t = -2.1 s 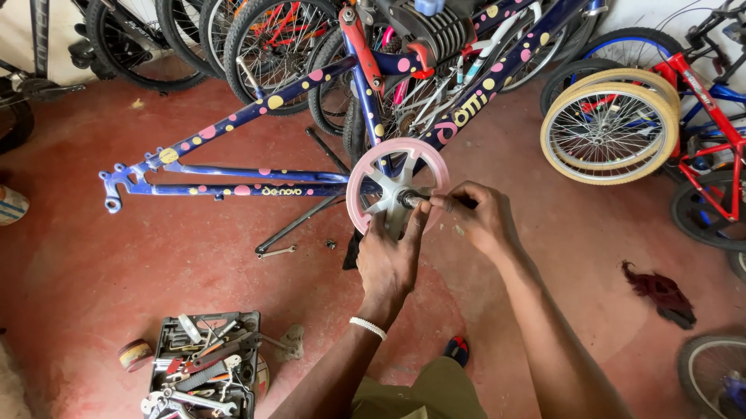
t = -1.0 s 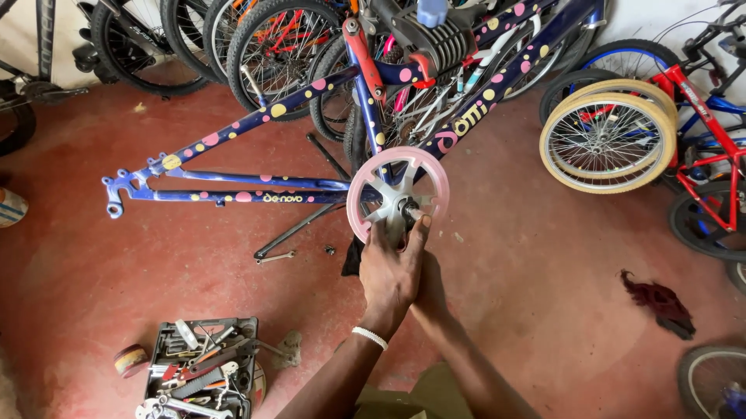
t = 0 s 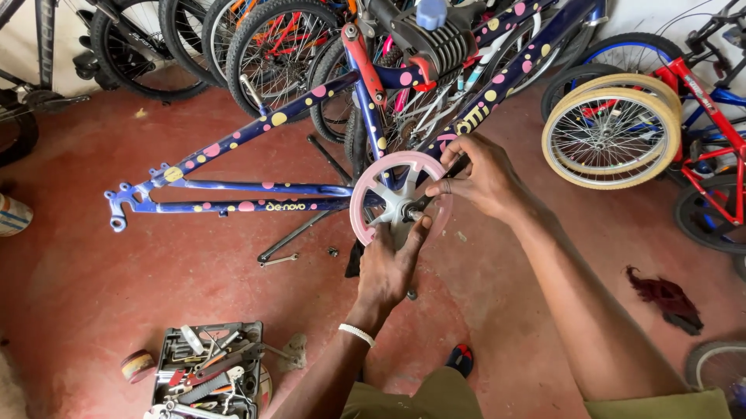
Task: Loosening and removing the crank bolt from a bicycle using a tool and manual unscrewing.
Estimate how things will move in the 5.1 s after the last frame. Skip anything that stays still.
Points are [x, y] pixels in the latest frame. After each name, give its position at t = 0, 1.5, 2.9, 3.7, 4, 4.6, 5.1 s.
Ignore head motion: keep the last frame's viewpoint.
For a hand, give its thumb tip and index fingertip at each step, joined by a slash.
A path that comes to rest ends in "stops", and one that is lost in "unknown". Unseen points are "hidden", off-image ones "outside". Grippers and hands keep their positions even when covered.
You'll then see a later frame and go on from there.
black-handled crank wrench: [443, 182] [434, 226] [448, 207] [418, 225] [425, 233] [434, 185] [439, 196]
right hand: [421, 192]/[441, 164] [429, 222]/[430, 232] [441, 211]/[445, 202] [415, 245]/[410, 259] [428, 239]/[426, 258] [426, 192]/[429, 180] [429, 199]/[436, 188]

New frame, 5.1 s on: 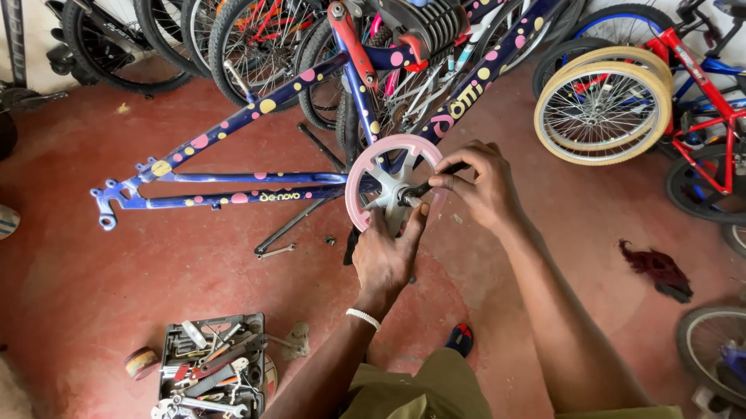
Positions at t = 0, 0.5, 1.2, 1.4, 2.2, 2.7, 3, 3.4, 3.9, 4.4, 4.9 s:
black-handled crank wrench: [438, 178] [436, 189] [420, 223] [439, 214] [429, 180] [432, 202] [434, 217] [432, 204] [440, 202] [438, 198] [435, 204]
left hand: [430, 205]/[397, 227] [433, 208]/[397, 228] [430, 209]/[396, 227] [430, 208]/[399, 225] [433, 209]/[399, 225] [426, 213]/[391, 229] [427, 220]/[389, 228] [418, 214]/[392, 217] [438, 215]/[402, 227] [412, 219]/[376, 226] [377, 208]/[397, 266]
right hand: [429, 182]/[435, 170] [429, 199]/[450, 183] [411, 224]/[402, 224] [427, 220]/[447, 232] [430, 191]/[444, 163] [431, 206]/[444, 204] [431, 223]/[440, 232] [421, 209]/[437, 213] [433, 214]/[449, 211] [431, 210]/[448, 204] [424, 211]/[441, 213]

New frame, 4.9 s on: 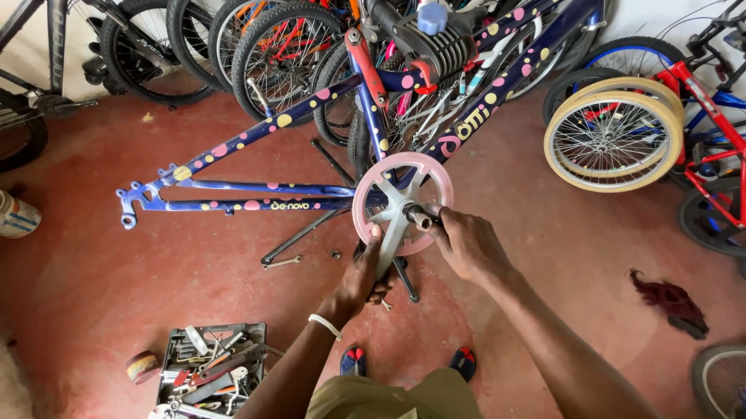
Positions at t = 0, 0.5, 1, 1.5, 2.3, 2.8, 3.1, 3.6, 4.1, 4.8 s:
black-handled crank wrench: [435, 220] [428, 227] [423, 225] [440, 206] [437, 216] [435, 220] [437, 222] [434, 228] [420, 228] [414, 228]
left hand: [377, 221]/[393, 279] [369, 229]/[384, 268] [372, 223]/[389, 274] [375, 214]/[371, 270] [383, 198]/[388, 251] [380, 211]/[383, 248] [382, 219]/[387, 251] [383, 217]/[391, 249] [379, 220]/[391, 252] [401, 232]/[398, 264]
right hand: [424, 226]/[441, 229] [410, 227]/[432, 243] [406, 226]/[428, 248] [437, 216]/[459, 208] [427, 219]/[445, 220] [430, 224]/[449, 223] [426, 223]/[446, 225] [413, 231]/[438, 239] [410, 229]/[420, 259] [409, 226]/[403, 250]

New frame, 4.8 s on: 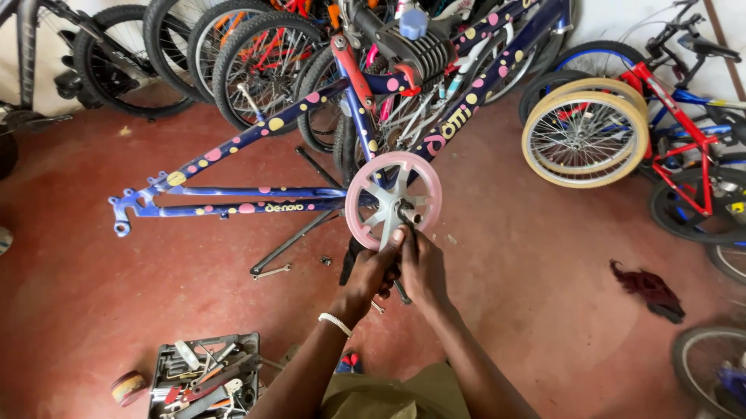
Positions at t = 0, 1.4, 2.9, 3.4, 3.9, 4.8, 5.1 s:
black-handled crank wrench: [409, 227] [422, 234] [421, 218] [426, 214] [443, 189] [423, 235] [421, 234]
pink chainring with silver crank arm: [393, 201] [402, 199] [402, 194] [401, 188] [398, 199] [393, 211] [397, 213]
left hand: [398, 231]/[396, 263] [418, 224]/[397, 259] [433, 222]/[413, 254] [436, 215]/[420, 249] [406, 239]/[401, 242] [377, 243]/[356, 257] [360, 271]/[345, 223]
right hand: [405, 225]/[400, 249] [411, 247]/[448, 213] [449, 239]/[441, 228] [451, 257]/[437, 238] [517, 161]/[503, 168] [434, 225]/[432, 247] [404, 240]/[416, 240]

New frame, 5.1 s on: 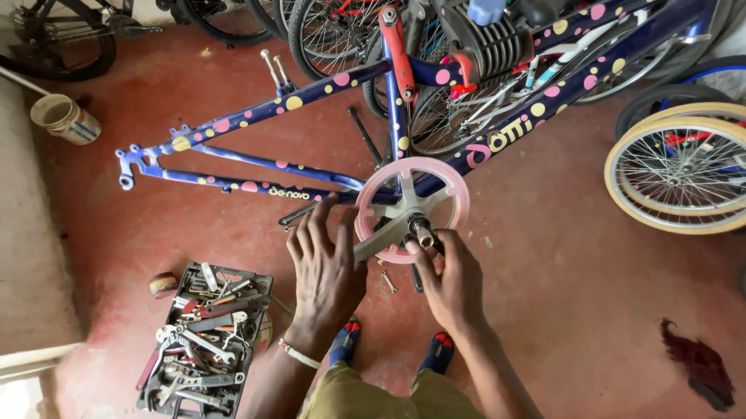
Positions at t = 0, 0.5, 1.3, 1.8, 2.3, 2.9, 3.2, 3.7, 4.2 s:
black-handled crank wrench: [431, 241] [422, 253] [424, 252] [436, 249] [419, 252] [422, 250] [424, 249] [441, 229] [428, 214]
left hand: [360, 262]/[350, 210] [352, 259]/[348, 203] [349, 264]/[350, 208] [371, 269]/[357, 216] [442, 270]/[415, 233] [444, 257]/[410, 240] [447, 258]/[409, 223] [445, 251]/[412, 222] [445, 247]/[411, 229]
right hand: [410, 243]/[425, 245] [415, 252]/[411, 266] [423, 249]/[416, 258] [436, 249]/[435, 256] [423, 262]/[405, 282] [419, 258]/[401, 278] [426, 256]/[408, 279] [435, 223]/[445, 226] [419, 210]/[429, 211]

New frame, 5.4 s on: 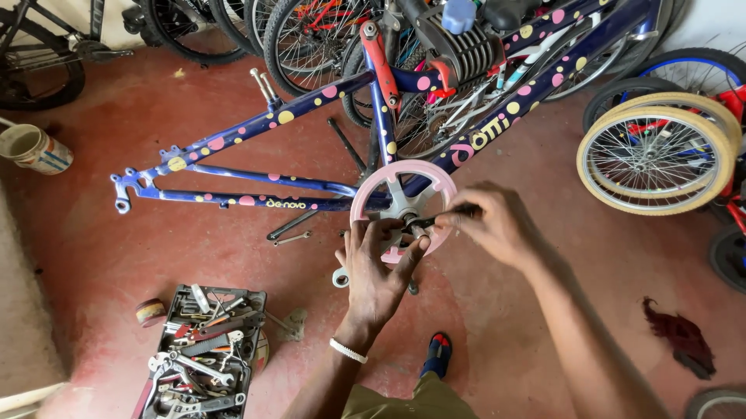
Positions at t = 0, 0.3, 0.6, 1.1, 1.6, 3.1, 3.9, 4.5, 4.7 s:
black-handled crank wrench: [436, 219] [430, 200] [415, 235] [425, 229] [430, 222] [415, 235] [418, 234] [409, 179] [370, 181]
left hand: [431, 241]/[401, 227] [426, 234]/[390, 212] [427, 238]/[391, 211] [426, 236]/[389, 211] [423, 236]/[386, 213] [423, 240]/[389, 226] [426, 239]/[390, 216] [424, 234]/[402, 216] [427, 242]/[410, 215]
right hand: [444, 222]/[445, 213] [435, 204]/[433, 199] [421, 252]/[412, 266] [428, 238]/[434, 240] [423, 225]/[437, 225] [412, 249]/[401, 266] [414, 242]/[413, 263] [417, 161]/[445, 127] [415, 171]/[409, 152]

